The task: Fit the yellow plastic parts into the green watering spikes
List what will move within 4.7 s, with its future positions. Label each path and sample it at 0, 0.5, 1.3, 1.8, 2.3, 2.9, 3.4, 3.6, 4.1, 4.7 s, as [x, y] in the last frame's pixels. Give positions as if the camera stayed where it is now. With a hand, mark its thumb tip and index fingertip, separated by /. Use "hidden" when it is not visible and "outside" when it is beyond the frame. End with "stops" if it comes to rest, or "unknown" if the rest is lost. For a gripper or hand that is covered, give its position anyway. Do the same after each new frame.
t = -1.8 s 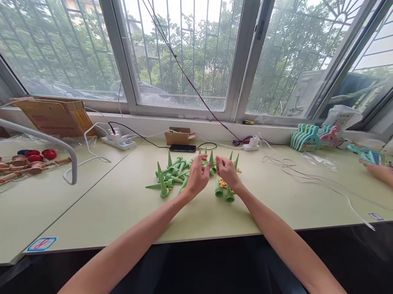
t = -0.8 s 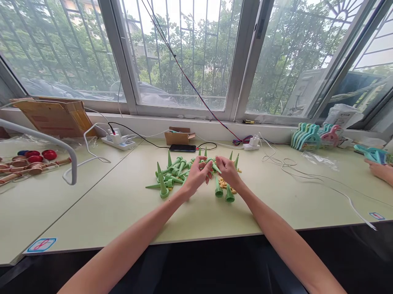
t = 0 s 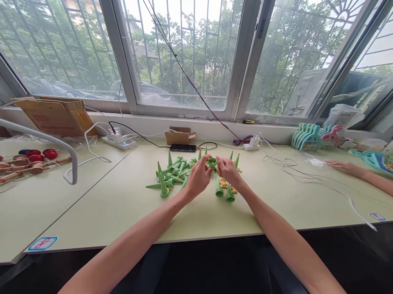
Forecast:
left hand: [213, 168]/[213, 159] [213, 160]/[207, 156] [215, 162]/[209, 155] [215, 169]/[215, 164] [211, 158]/[209, 161] [216, 164]/[211, 160] [214, 167]/[212, 160] [214, 163]/[209, 155] [209, 155]/[214, 174] [216, 161]/[214, 170]

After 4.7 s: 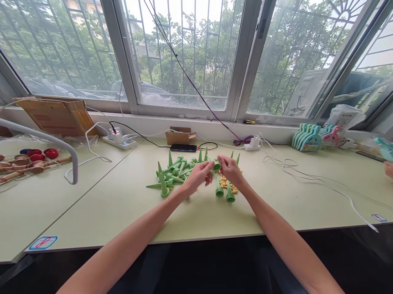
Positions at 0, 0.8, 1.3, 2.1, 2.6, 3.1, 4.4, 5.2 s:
green watering spike: [216, 165] [214, 164] [213, 164] [213, 164] [213, 163] [211, 159] [211, 159] [213, 167]
left hand: [216, 161]/[214, 171] [213, 168]/[218, 164] [212, 159]/[211, 163] [216, 167]/[213, 164] [213, 166]/[212, 164] [207, 155]/[206, 160] [214, 163]/[212, 158] [212, 158]/[208, 162]

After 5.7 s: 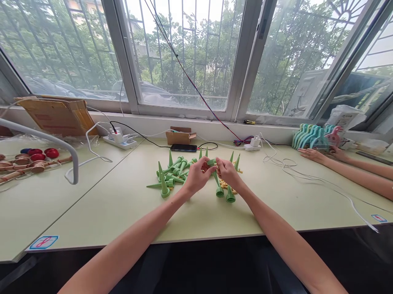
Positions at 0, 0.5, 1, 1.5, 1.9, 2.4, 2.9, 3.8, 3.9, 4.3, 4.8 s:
left hand: [217, 167]/[211, 166] [215, 166]/[213, 165] [206, 155]/[208, 166] [211, 157]/[212, 172] [215, 161]/[213, 170] [218, 167]/[216, 163] [212, 169]/[219, 165] [214, 159]/[208, 162] [214, 160]/[208, 162] [216, 166]/[211, 163] [214, 167]/[214, 165]

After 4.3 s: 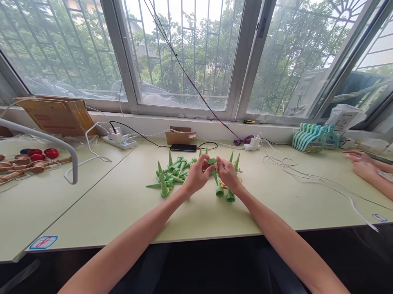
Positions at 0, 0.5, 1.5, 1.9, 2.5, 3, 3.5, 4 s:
green watering spike: [213, 165] [213, 168] [213, 171] [213, 169] [208, 170] stops
right hand: [216, 157]/[220, 169] [216, 156]/[221, 169] [215, 159]/[221, 169] [216, 157]/[220, 170] [211, 160]/[218, 170] stops

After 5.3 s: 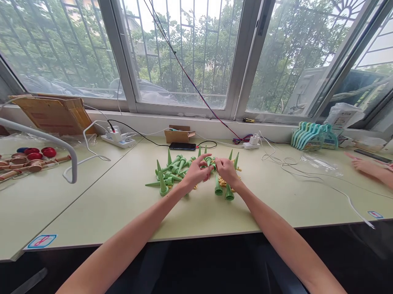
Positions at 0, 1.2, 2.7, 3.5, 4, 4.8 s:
small yellow plastic valve: hidden [215, 173] [217, 174] [217, 170] [216, 166] [212, 164]
left hand: [215, 167]/[213, 156] [211, 175]/[207, 176] [214, 172]/[210, 171] [214, 172]/[210, 171] [214, 173]/[211, 168] [211, 169]/[210, 171]
right hand: [216, 158]/[221, 169] [220, 175]/[221, 176] [220, 175]/[225, 177] [219, 170]/[221, 174] [216, 164]/[215, 166] [213, 164]/[213, 169]

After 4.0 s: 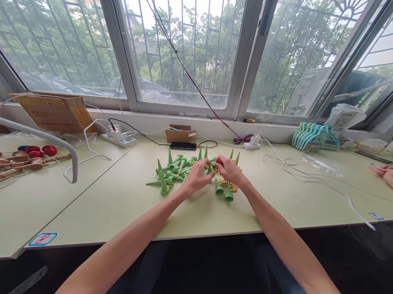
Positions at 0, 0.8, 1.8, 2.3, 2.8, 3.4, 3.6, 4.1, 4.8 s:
left hand: [215, 172]/[211, 168] [211, 168]/[210, 171] [211, 169]/[210, 172] [211, 174]/[211, 176] [210, 165]/[210, 167] [212, 165]/[211, 167] stops

